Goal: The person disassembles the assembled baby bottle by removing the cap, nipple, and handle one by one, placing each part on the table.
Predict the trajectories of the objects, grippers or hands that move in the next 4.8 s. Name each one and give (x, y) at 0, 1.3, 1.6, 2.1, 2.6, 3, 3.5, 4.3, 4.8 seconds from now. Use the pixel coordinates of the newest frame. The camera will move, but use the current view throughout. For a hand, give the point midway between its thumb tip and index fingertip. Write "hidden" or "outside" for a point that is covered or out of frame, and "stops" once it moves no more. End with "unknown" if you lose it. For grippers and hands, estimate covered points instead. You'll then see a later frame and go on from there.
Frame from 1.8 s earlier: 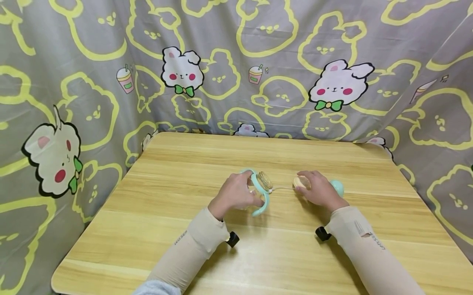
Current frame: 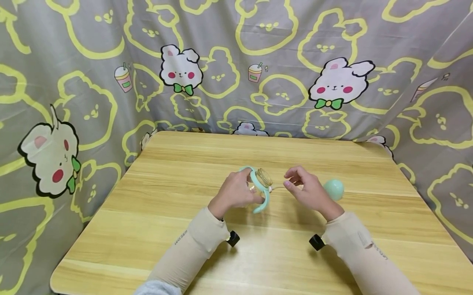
mint green bottle handle ring: (258, 183) (260, 180) (260, 180) (260, 179) (261, 179) (262, 177) (263, 176) stops
right hand: (287, 180) (269, 199) (270, 198) (271, 196) (271, 195) (272, 194) stops

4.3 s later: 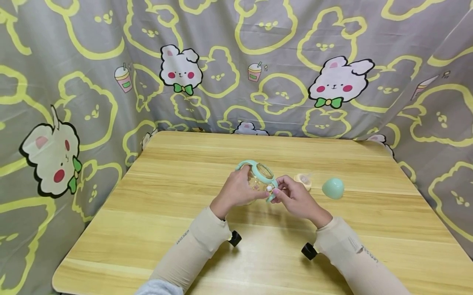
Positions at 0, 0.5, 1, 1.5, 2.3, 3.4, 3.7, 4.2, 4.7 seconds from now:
clear amber baby bottle body: (256, 181) (257, 180) (257, 180) (258, 177) (258, 177) (247, 175) stops
mint green bottle handle ring: (263, 174) (264, 173) (265, 172) (271, 168) (278, 162) (273, 155) (269, 155) (259, 157) (248, 162)
left hand: (263, 182) (264, 182) (265, 183) (264, 182) (261, 181) (250, 179) stops
right hand: (274, 190) (274, 190) (275, 189) (279, 184) (286, 178) (282, 170) (278, 170) (269, 170) (259, 174)

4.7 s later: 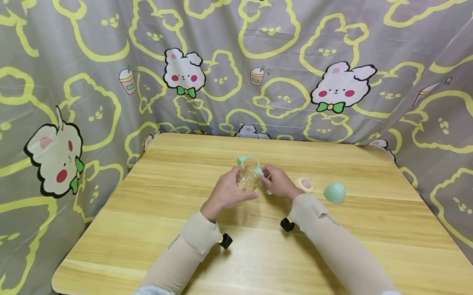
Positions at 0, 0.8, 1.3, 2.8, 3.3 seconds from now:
clear amber baby bottle body: (248, 178) (246, 178) (243, 178) (220, 172) (214, 175)
mint green bottle handle ring: (251, 165) (246, 173) (244, 179) stops
left hand: (251, 182) (250, 182) (247, 182) (222, 173) (218, 177)
right hand: (260, 177) (255, 185) (264, 183) (305, 181) (322, 180)

